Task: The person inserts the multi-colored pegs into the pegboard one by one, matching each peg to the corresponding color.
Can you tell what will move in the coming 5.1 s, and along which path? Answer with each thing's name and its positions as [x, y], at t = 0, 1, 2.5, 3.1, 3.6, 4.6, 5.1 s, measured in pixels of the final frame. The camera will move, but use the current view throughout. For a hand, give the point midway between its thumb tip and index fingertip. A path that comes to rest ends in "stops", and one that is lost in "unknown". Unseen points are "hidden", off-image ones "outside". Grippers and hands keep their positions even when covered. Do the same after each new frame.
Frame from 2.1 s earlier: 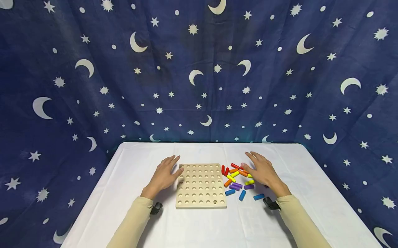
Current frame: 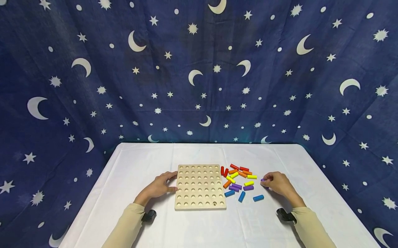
purple peg: [264, 180] [245, 164] [197, 163] [186, 164] [182, 164] stops
right hand: [265, 183] [247, 165] [197, 164] [186, 165] [182, 165] [182, 166] [184, 163]

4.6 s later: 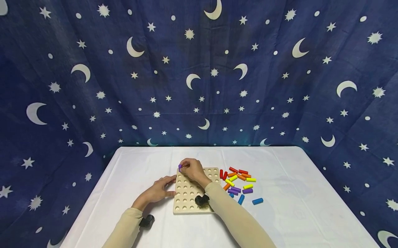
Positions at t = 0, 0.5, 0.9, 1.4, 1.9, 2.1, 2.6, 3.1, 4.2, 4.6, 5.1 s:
purple peg: [248, 191] [248, 191] [248, 191] [248, 191] [248, 191] [248, 191] [248, 191] [248, 191] [247, 190] [247, 183] [239, 177]
right hand: [181, 169] [183, 166] [187, 160] [205, 159] [222, 162] [228, 165] [242, 171] [251, 182] [252, 191] [249, 181] [241, 176]

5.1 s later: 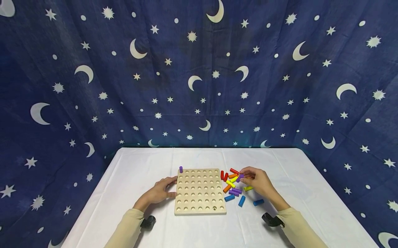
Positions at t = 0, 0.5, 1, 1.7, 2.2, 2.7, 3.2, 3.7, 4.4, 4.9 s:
purple peg: [240, 178] [229, 171] [217, 166] [201, 165] [193, 166] [188, 167] stops
right hand: [242, 177] [230, 169] [218, 163] [201, 164] [192, 166] [188, 167] [189, 169] [190, 169] [200, 167] [214, 168]

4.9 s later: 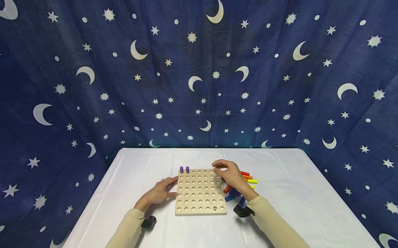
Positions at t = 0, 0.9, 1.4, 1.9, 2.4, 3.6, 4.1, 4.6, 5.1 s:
purple peg: [238, 191] [238, 191] [238, 191] [238, 191] [237, 191] [239, 183] [238, 179] [235, 175] [227, 172]
right hand: [214, 168] [235, 176] [242, 182] [244, 189] [243, 192] [246, 184] [242, 178] [238, 174] [229, 171]

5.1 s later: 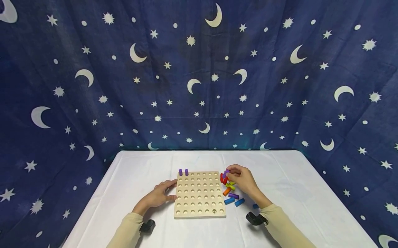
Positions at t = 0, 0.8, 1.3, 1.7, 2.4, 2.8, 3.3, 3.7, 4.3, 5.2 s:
purple peg: [226, 174] [211, 170] [202, 170] [197, 169] [193, 170] stops
right hand: [228, 173] [212, 170] [203, 170] [197, 169] [193, 171] [193, 172] [195, 170] [197, 169] [210, 169] [231, 178]

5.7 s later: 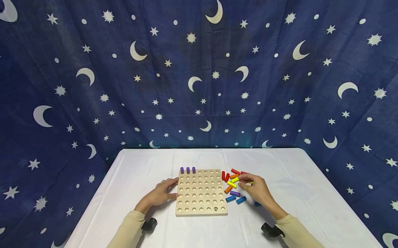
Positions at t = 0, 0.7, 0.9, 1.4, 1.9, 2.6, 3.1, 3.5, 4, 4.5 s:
purple peg: [235, 194] [235, 194] [235, 193] [235, 193] [236, 190] [235, 182] [227, 176] [220, 172] [212, 169] [206, 167]
right hand: [241, 182] [241, 193] [240, 195] [239, 197] [241, 193] [237, 184] [228, 176] [221, 171] [212, 168] [207, 166]

